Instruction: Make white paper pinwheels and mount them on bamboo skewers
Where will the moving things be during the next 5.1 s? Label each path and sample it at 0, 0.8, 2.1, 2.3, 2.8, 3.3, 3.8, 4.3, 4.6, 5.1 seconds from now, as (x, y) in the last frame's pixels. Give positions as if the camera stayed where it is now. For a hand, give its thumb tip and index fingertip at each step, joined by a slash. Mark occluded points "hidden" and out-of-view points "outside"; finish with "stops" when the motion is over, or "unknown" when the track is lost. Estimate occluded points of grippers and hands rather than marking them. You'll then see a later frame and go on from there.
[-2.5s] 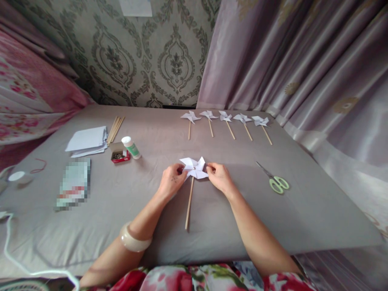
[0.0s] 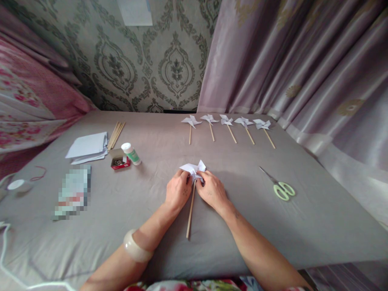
white paper pinwheel on bamboo skewer: (194, 175) (195, 175) (194, 177) (195, 179) (194, 153) (182, 141) (192, 140) (198, 141) (200, 144) (197, 142)
left hand: (190, 178)/(192, 179) (191, 178)/(192, 172) (188, 180)/(183, 181) (195, 196)/(187, 203) (194, 178)/(191, 184) (188, 168)/(185, 170) (193, 175)/(193, 175) stops
right hand: (199, 179)/(196, 173) (207, 175)/(204, 169) (207, 175)/(201, 169) (211, 172)/(206, 167) (219, 163)/(217, 165) (188, 186)/(184, 187) (184, 185)/(181, 184) (227, 144)/(221, 136) (234, 136)/(218, 112) (223, 156)/(211, 152)

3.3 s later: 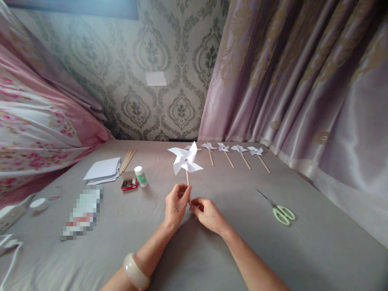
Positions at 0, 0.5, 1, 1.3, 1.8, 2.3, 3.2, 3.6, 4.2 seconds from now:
white paper pinwheel on bamboo skewer: (186, 165) (194, 164) (199, 165) (201, 167) (198, 165) (198, 165) (179, 161) (179, 163) (177, 167)
left hand: (191, 188)/(189, 191) (195, 196)/(195, 196) (195, 195)/(197, 195) (194, 195)/(196, 195) (194, 194)/(196, 194) (194, 195)/(196, 194) (190, 189)/(189, 191) (194, 191)/(192, 195) (190, 189)/(189, 198)
right hand: (190, 206)/(187, 208) (187, 205)/(184, 205) (222, 166)/(217, 160) (227, 160)/(213, 143) (219, 177)/(210, 174) (217, 180)/(209, 167) (191, 205)/(190, 205) (193, 203)/(191, 203) (189, 202)/(187, 204)

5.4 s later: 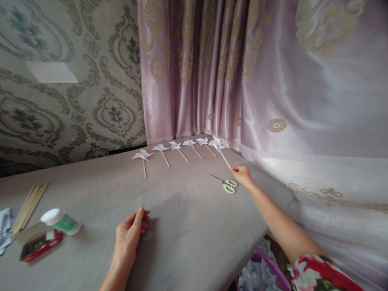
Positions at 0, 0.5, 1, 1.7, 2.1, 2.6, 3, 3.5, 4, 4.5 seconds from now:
left hand: (147, 207)/(150, 214) (148, 207)/(149, 214) (149, 207)/(150, 215) (149, 208)/(151, 216) (148, 208)/(151, 215) (148, 208)/(148, 224) (149, 211)/(139, 231) (152, 211)/(144, 231) (113, 221)/(114, 241) (55, 239)/(64, 258)
right hand: (231, 170)/(229, 172) (232, 166)/(235, 164) (231, 166)/(235, 165) (236, 168)/(234, 167) (235, 166)/(237, 164) (227, 169)/(228, 172) (178, 202)/(185, 206) (161, 217)/(162, 216) (165, 217)/(163, 220) (163, 221)/(164, 222)

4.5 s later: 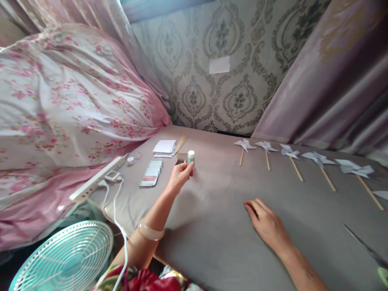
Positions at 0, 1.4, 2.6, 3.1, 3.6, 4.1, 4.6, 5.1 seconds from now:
white square paper sheet: (165, 146) (166, 144) (160, 136) (186, 127) (252, 166) (261, 182) (246, 176) (243, 169)
green-handled scissors: (375, 255) (375, 255) (375, 255) (375, 255) (375, 255) (375, 255) (375, 255) (385, 266)
left hand: (193, 162)/(191, 174) (169, 151)/(168, 149) (158, 138)/(160, 138) (179, 134)/(180, 134) (236, 164)/(238, 164) (251, 186)/(243, 176) (245, 183)/(239, 185) (242, 182)/(237, 180)
right hand: (246, 206)/(244, 207) (247, 205)/(244, 207) (247, 204)/(244, 206) (248, 203)/(243, 205) (253, 199)/(248, 200) (273, 192)/(269, 202) (319, 210)/(313, 211) outside

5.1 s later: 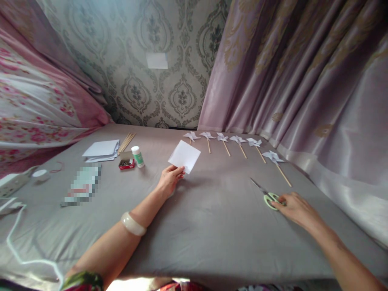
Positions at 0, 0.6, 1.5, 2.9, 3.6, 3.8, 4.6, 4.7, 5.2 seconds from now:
white square paper sheet: (184, 156) (181, 154) (186, 147) (191, 149) (191, 148) (192, 148) (194, 151) stops
green-handled scissors: (269, 196) (247, 187) (199, 184) (202, 182) stops
left hand: (186, 168)/(182, 168) (183, 165)/(179, 165) (190, 159)/(186, 161) (194, 161)/(192, 162) (195, 160)/(193, 161) (195, 161)/(194, 161) stops
right hand: (272, 202)/(278, 206) (247, 196)/(249, 199) (191, 187)/(197, 195) (193, 186)/(203, 193) stops

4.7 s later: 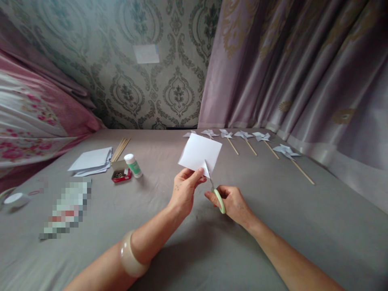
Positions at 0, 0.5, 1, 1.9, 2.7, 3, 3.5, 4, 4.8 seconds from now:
white square paper sheet: (200, 154) (200, 155) (199, 156) (219, 164) (196, 151) (200, 150) stops
green-handled scissors: (215, 190) (215, 190) (214, 193) (248, 170) (222, 188) (215, 195) (216, 193) stops
left hand: (206, 170)/(203, 169) (206, 170)/(203, 168) (201, 166)/(199, 167) (206, 169)/(206, 171) (203, 164)/(199, 162) (208, 167)/(203, 167) stops
right hand: (204, 196)/(218, 203) (204, 195)/(218, 203) (202, 201)/(215, 206) (230, 175)/(233, 180) (213, 190)/(219, 199) (206, 201)/(216, 206) (206, 201)/(220, 205) (206, 200)/(221, 205) (206, 198)/(220, 205)

